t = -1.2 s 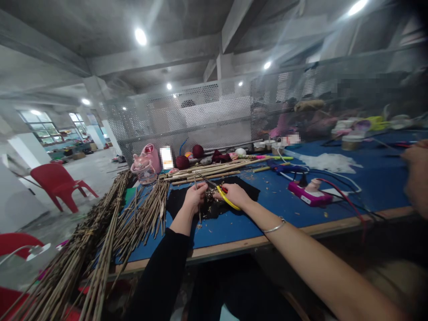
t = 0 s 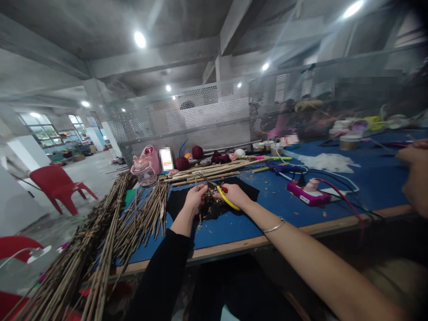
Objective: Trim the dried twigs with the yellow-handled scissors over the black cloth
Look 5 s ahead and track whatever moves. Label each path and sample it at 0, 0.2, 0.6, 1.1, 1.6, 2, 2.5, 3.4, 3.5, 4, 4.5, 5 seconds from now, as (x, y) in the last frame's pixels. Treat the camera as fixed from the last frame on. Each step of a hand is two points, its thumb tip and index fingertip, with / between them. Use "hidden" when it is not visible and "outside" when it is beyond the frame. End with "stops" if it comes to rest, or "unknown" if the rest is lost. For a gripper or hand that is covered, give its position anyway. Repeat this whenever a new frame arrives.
yellow-handled scissors: (223, 194) (224, 192) (233, 187) (231, 188) (224, 194) stops
thin dried twig: (211, 183) (213, 180) (225, 175) (223, 176) (215, 184) stops
left hand: (209, 186)/(207, 187) (205, 184)/(205, 189) (209, 193)/(208, 191) (211, 197)/(212, 197) (210, 184)/(208, 184) (212, 186)/(211, 186) (212, 185)/(211, 185) (210, 185)/(209, 184) (210, 185)/(208, 184) (210, 186)/(205, 185) (209, 185)/(200, 185) (208, 185)/(199, 187)
right hand: (215, 196)/(222, 195) (217, 192)/(225, 193) (224, 183)/(232, 188) (222, 185)/(230, 190) (216, 198)/(222, 191) (216, 197)/(223, 192) (215, 197)/(222, 191) (216, 196)/(223, 193) (216, 196)/(223, 193) (215, 197)/(222, 191) (215, 196)/(224, 194) (215, 196)/(223, 195)

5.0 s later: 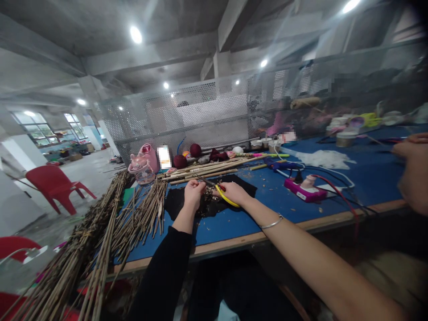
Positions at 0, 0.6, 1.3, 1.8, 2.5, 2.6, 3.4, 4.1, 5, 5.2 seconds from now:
thin dried twig: (210, 184) (210, 183) (214, 178) (214, 176) (215, 201) (216, 205) (213, 201) (216, 195) stops
left hand: (206, 183)/(197, 185) (205, 184)/(196, 184) (193, 186)/(191, 187) (193, 180)/(194, 180) (209, 182)/(209, 183) (208, 182)/(209, 183) (211, 182)/(210, 184) (214, 183)/(213, 185) (213, 184)/(210, 188) (214, 184)/(210, 188)

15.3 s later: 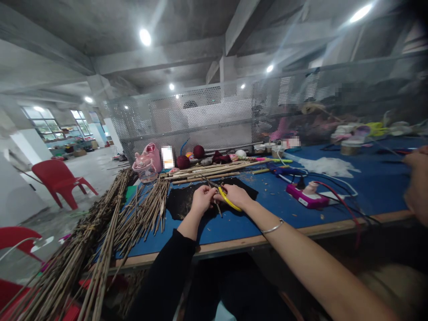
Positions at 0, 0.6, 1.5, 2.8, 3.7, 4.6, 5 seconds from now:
yellow-handled scissors: (224, 194) (224, 195) (224, 196) (222, 191) (230, 187) (221, 192) (220, 192)
thin dried twig: (215, 197) (215, 196) (216, 197) (216, 195) (221, 189) (212, 193) (214, 197)
left hand: (216, 188)/(213, 192) (215, 187)/(217, 191) (215, 188)/(218, 191) (215, 185)/(214, 190) (221, 178)/(223, 185) (212, 184)/(213, 190) (213, 186)/(214, 190)
right hand: (215, 197)/(224, 194) (215, 198)/(222, 191) (215, 198)/(222, 191) (216, 196)/(223, 190) (223, 191)/(226, 186) (214, 194)/(221, 190) (214, 199)/(220, 189)

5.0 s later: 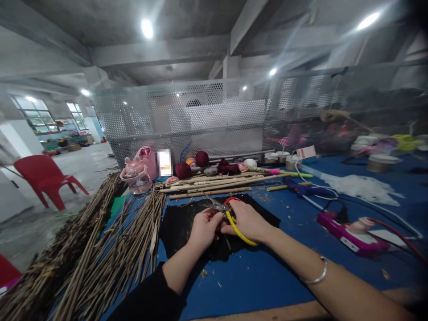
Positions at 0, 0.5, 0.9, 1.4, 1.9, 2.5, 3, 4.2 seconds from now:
left hand: (223, 213)/(224, 217) (223, 212)/(222, 220) (221, 212)/(224, 220) (223, 212)/(228, 218) (222, 212)/(227, 221) (226, 215)/(227, 218) (228, 215)/(230, 222) (230, 218)/(229, 226)

